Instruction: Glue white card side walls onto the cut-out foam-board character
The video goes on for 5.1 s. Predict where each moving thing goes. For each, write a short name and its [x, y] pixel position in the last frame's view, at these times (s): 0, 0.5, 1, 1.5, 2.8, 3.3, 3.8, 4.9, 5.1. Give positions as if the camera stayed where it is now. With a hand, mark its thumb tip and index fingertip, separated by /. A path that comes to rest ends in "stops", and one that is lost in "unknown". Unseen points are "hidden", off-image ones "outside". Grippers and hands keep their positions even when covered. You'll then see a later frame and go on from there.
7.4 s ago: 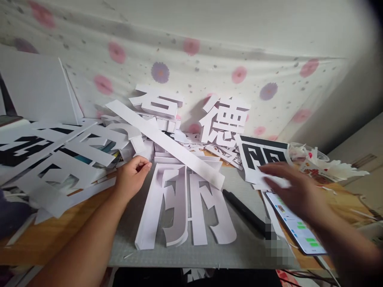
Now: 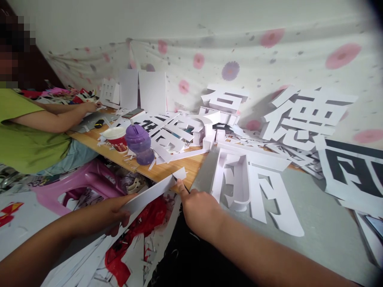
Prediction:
long white card strip: [129, 208] [127, 210] [124, 226] hidden [206, 155] [213, 148] [220, 140] stops
black utility knife: [184, 187] [184, 191] [183, 184] [212, 219] [312, 201] [313, 195] [323, 209] stops
small white card square: hidden hidden [185, 169] [185, 169] [185, 169] [185, 169] [193, 152] [226, 166] [227, 166]
left hand: [129, 217]/[144, 197] [133, 214]/[143, 197] [138, 224]/[141, 216] unknown
right hand: [190, 207]/[179, 181] [188, 209]/[180, 185] [190, 207]/[183, 183] [228, 238]/[206, 203] [319, 211]/[315, 199] [319, 212]/[316, 196] [305, 217]/[296, 199] [256, 202]/[260, 210] [258, 198]/[260, 208]

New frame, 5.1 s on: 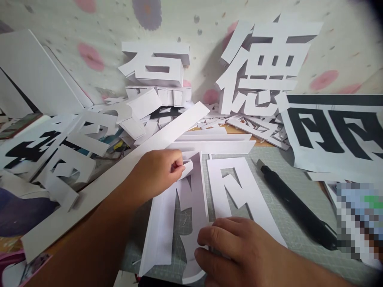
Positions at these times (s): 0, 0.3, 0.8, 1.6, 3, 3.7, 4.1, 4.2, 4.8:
small white card square: [186, 168] [185, 168] [176, 176] [176, 177] [176, 177] [176, 177] [180, 176] stops
left hand: [179, 167]/[175, 173] [177, 168]/[175, 172] [167, 173]/[162, 178] [172, 172]/[162, 181] [170, 175]/[166, 184] [170, 172]/[162, 180] [170, 174]/[161, 179] [170, 174]/[162, 179] [165, 176]/[162, 181]
right hand: [208, 263]/[216, 278] [209, 259]/[218, 278] [210, 259]/[219, 277] [210, 266]/[220, 279] [210, 272]/[217, 276] [207, 264]/[215, 272] [201, 191]/[189, 191] [191, 174]/[182, 176] [181, 171]/[181, 176]

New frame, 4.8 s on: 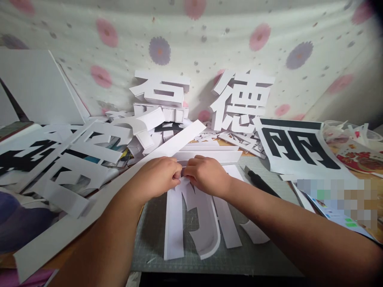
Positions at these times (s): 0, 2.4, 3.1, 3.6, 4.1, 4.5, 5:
small white card square: [183, 182] [187, 179] [193, 180] [229, 218] [229, 217] [226, 215] [224, 215]
blue hot glue gun: hidden hidden hidden [366, 263] [371, 272] [374, 281] [359, 285]
left hand: [176, 178]/[173, 182] [178, 175]/[173, 183] [181, 182]/[178, 187] [221, 223]/[210, 224] [220, 222]/[211, 221] [219, 220]/[210, 219] [216, 221]/[207, 220]

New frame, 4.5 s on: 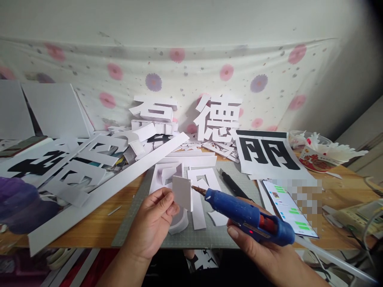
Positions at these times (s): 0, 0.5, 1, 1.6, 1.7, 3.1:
small white card square: [182, 193] [179, 192] [178, 191] [175, 193] [175, 193] [167, 180]
blue hot glue gun: [247, 216] [246, 224] [245, 231] [247, 232] [247, 231] [241, 183]
left hand: [174, 193]/[172, 197] [172, 193]/[169, 197] [170, 193]/[166, 197] [169, 194]/[165, 200] [170, 195]/[165, 201] [159, 175]/[158, 181]
right hand: [231, 228]/[236, 233] [228, 235]/[234, 241] [227, 243]/[240, 254] [227, 246]/[236, 257] [227, 247]/[233, 256] [227, 191]/[225, 190]

